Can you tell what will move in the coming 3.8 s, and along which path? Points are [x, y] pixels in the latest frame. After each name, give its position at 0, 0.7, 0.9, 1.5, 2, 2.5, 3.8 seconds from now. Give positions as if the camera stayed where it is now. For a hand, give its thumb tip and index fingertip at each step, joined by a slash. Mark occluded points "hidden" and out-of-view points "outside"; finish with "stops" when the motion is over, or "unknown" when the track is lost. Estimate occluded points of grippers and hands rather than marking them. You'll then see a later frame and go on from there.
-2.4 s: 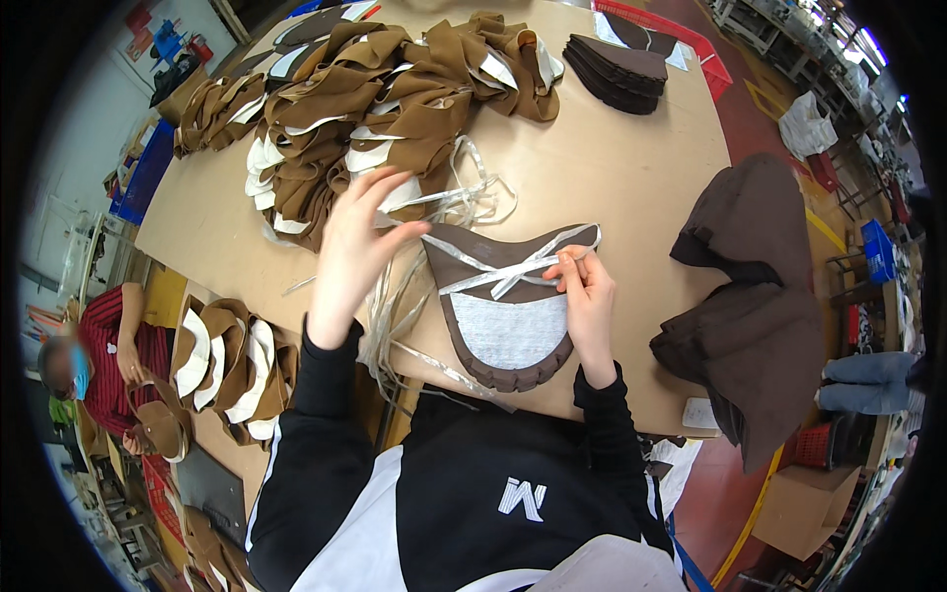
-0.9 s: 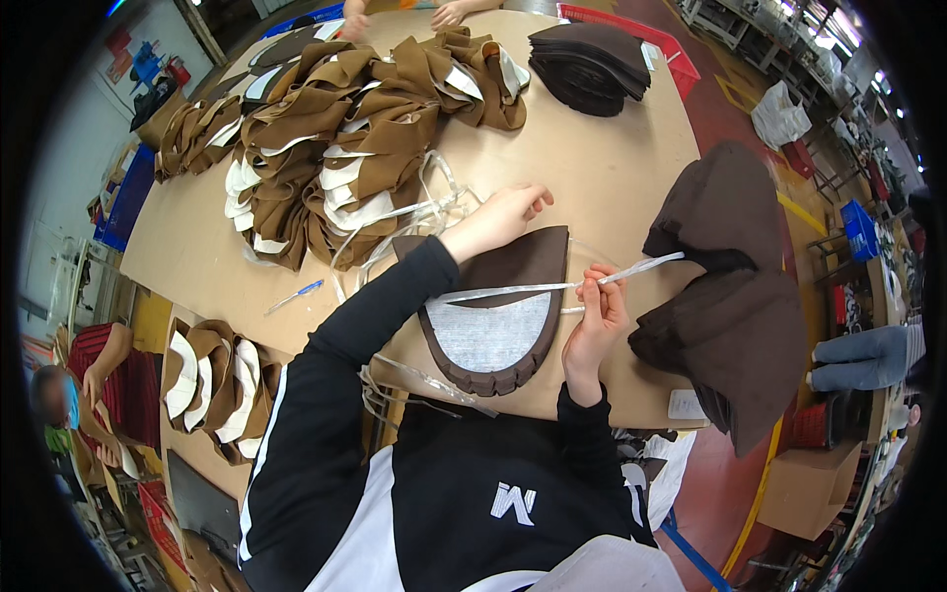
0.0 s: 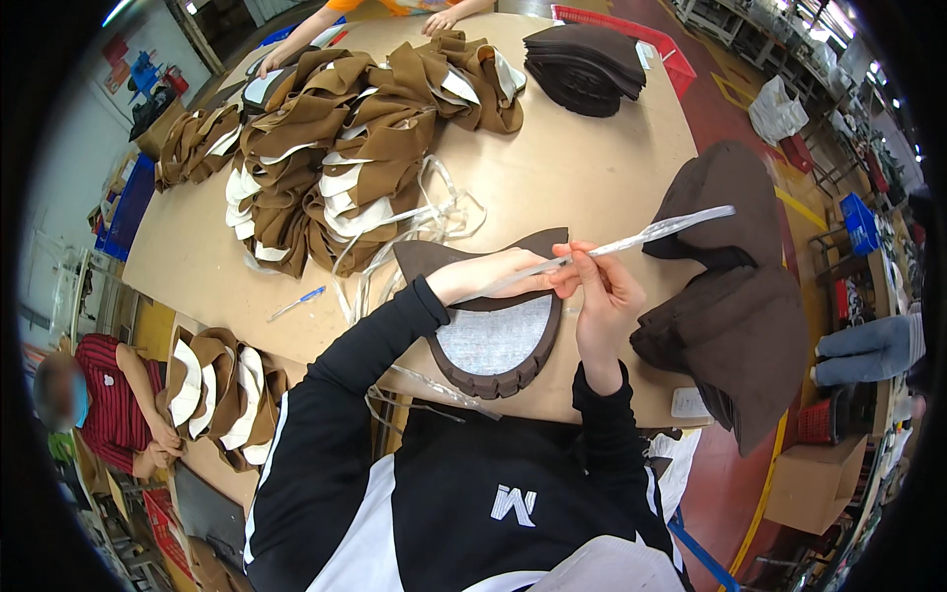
white plastic tying strap: [570, 259] [553, 247] [545, 242] [520, 284] [535, 299] stops
left hand: [556, 287]/[555, 292] [533, 257]/[535, 274] [527, 248]/[519, 266] [534, 283]/[531, 294] [495, 284]/[493, 282] [504, 275]/[515, 270] [511, 294]/[499, 296]
right hand: [579, 255]/[569, 247] [651, 207]/[643, 201] [568, 255]/[569, 241] [561, 296]/[541, 288] [615, 275]/[598, 300] [616, 277]/[593, 304] [608, 259]/[599, 289]

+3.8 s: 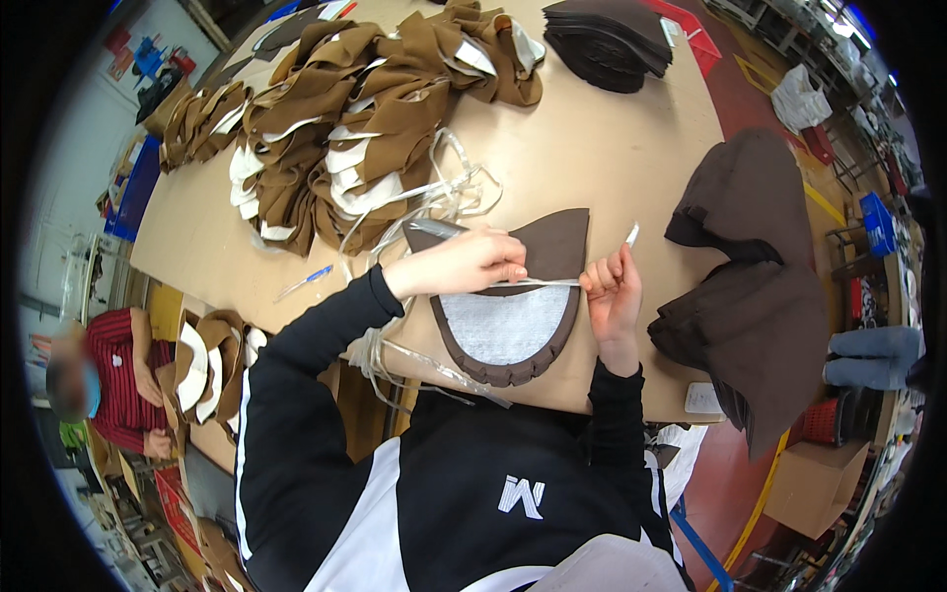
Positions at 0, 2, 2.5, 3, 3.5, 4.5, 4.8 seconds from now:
white plastic tying strap: [545, 283] [564, 344] [559, 340] [559, 332] [578, 300] [574, 303] [569, 312]
left hand: [526, 277]/[514, 278] [546, 346]/[512, 331] [539, 325]/[509, 332] [556, 329]/[562, 329] [566, 307]/[554, 331] [563, 319]/[543, 324] [561, 321]/[543, 325]
right hand: [630, 243]/[619, 274] [612, 325]/[619, 365] [611, 334]/[614, 369] [549, 363]/[551, 348] [566, 330]/[561, 314] [566, 330]/[567, 327] [565, 333]/[567, 330]

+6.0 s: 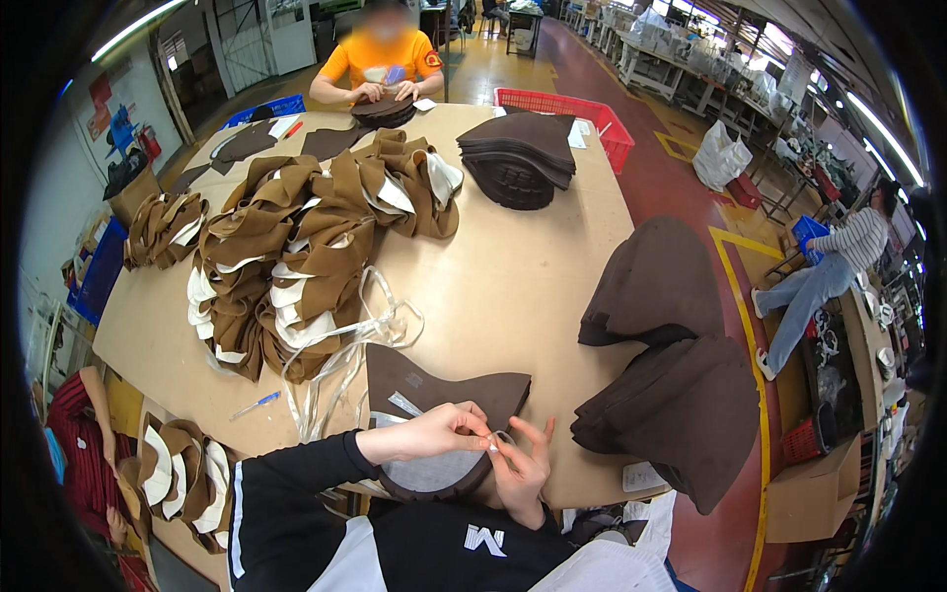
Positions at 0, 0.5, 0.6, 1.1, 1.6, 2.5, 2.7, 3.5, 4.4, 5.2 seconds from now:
stack of dark brown shoe uppers with grey toe patch: [440, 419] [440, 419] [440, 419] [440, 419] [440, 419] [436, 428] [445, 435] [488, 462] [541, 490] [649, 583]
white plastic tying strap: [494, 437] [488, 441] [488, 443] [487, 443] [482, 451] [478, 438] [478, 445] [415, 509] [582, 533] [650, 589]
left hand: [488, 449]/[494, 448] [455, 420]/[472, 415] [458, 418]/[469, 414] [468, 418]/[453, 403] [465, 415]/[452, 402] [373, 421]/[366, 402] [372, 416]/[377, 388] [400, 446]/[409, 378] [469, 466]/[501, 434] [481, 473]/[489, 463]
right hand: [485, 448]/[494, 440] [516, 485]/[522, 482] [519, 492]/[525, 488] [510, 487]/[522, 503] [500, 505]/[515, 521] [515, 434]/[495, 433] [487, 438]/[508, 410] [503, 510]/[546, 448] [585, 543]/[587, 513] outside

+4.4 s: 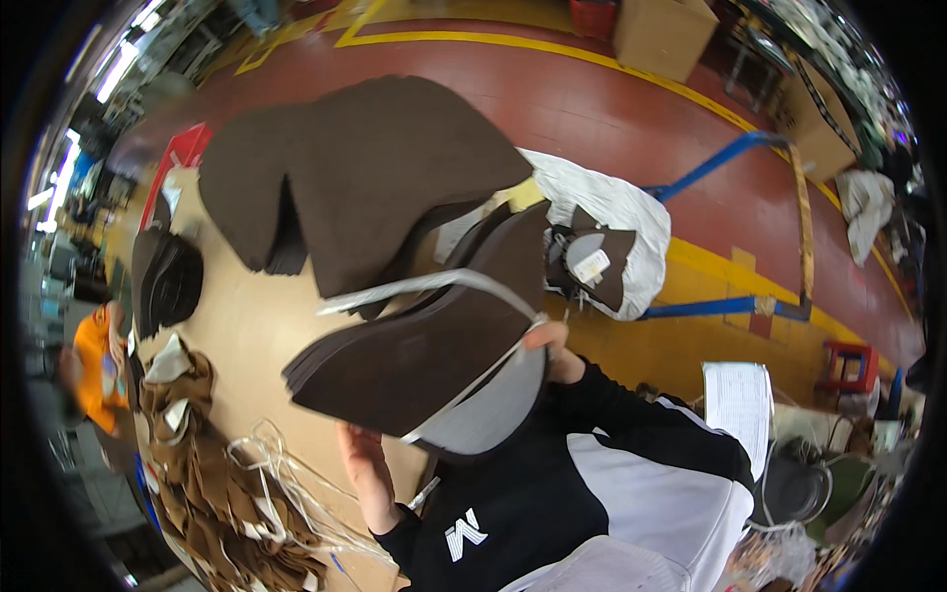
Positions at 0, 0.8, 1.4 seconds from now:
stack of dark brown shoe uppers with grey toe patch: [436, 363] [655, 224] [630, 206]
white plastic tying strap: [521, 318] [665, 223] [643, 202]
left hand: [351, 458]/[346, 403] [414, 409]/[405, 399] [404, 418]/[394, 407]
right hand: [525, 325]/[500, 304] [679, 234]/[668, 235] [649, 227]/[665, 241]

